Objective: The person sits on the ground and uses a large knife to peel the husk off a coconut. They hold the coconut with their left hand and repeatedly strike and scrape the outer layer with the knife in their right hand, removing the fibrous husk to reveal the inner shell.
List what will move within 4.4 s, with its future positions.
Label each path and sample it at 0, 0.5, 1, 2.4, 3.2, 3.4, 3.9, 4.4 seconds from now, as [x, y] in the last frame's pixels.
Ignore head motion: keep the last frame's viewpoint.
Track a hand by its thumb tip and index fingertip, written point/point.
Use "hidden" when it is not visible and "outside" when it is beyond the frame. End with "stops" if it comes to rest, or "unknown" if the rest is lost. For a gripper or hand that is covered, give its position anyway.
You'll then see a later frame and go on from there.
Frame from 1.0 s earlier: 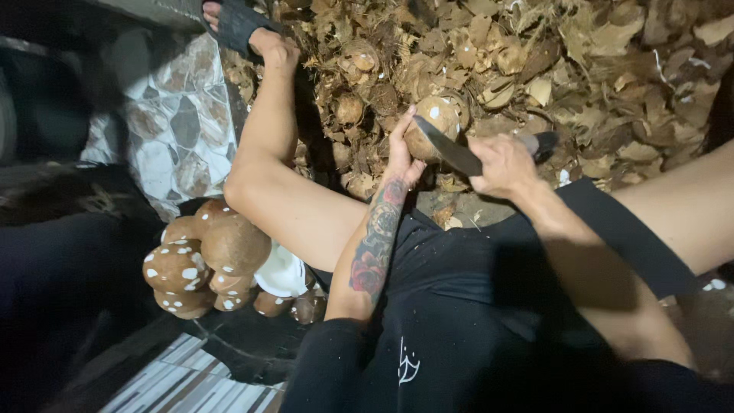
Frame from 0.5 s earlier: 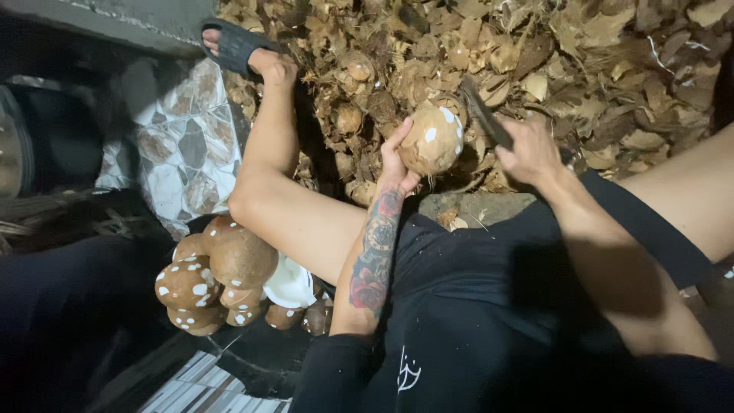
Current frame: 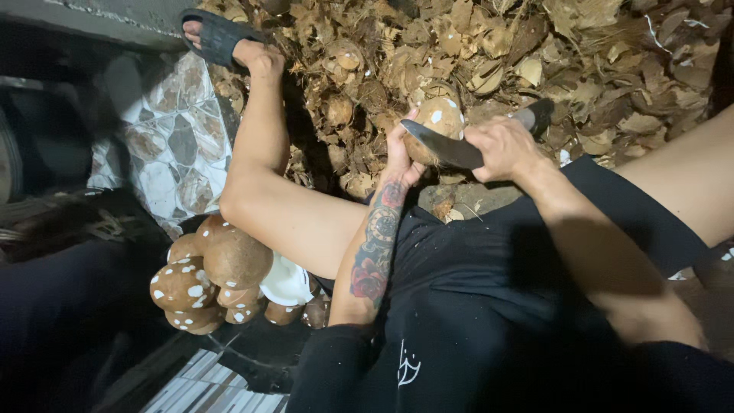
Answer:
brown coconut with white spots: [432, 130] [414, 122] [429, 121] [429, 125] [423, 118] [429, 120] [433, 117] [430, 126]
large dark knife: [459, 154] [487, 108] [464, 131] [461, 116] [521, 93] [455, 138] [458, 132] [501, 108]
left hand: [415, 109]/[437, 115] [389, 102]/[413, 100] [413, 105]/[431, 105] [409, 109]/[421, 96] [401, 108]/[396, 84] [405, 104]/[413, 94] [413, 99]/[423, 104] [406, 112]/[420, 108]
right hand: [473, 176]/[471, 149] [488, 146]/[496, 131] [474, 152]/[480, 149] [466, 143]/[474, 133] [501, 133]/[503, 126] [468, 166]/[474, 148] [468, 156]/[472, 145] [500, 120]/[503, 113]

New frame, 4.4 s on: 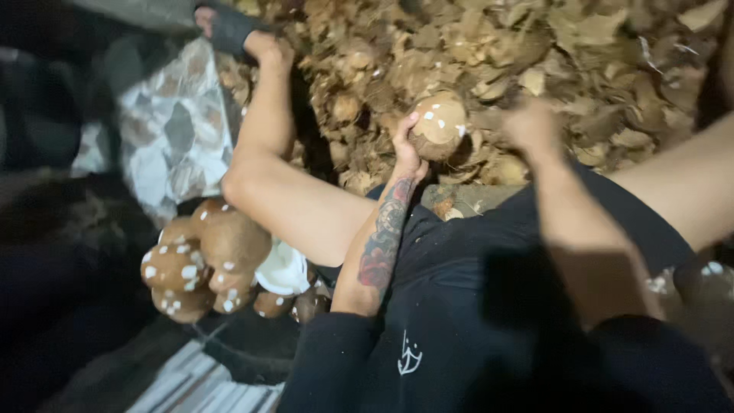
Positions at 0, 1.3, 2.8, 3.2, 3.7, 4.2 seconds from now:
large dark knife: [505, 115] [516, 102] [465, 131] [540, 81] [460, 143] [557, 82]
left hand: [416, 110]/[428, 109] [413, 114]/[437, 106] [426, 103]/[438, 97] [421, 121]/[428, 102] [431, 113]/[428, 91] [411, 117]/[430, 102]
right hand: [504, 126]/[506, 120] [503, 121]/[504, 119] [474, 157]/[476, 142] [525, 94]/[535, 103] [475, 169]/[479, 156] [538, 109]/[538, 109]

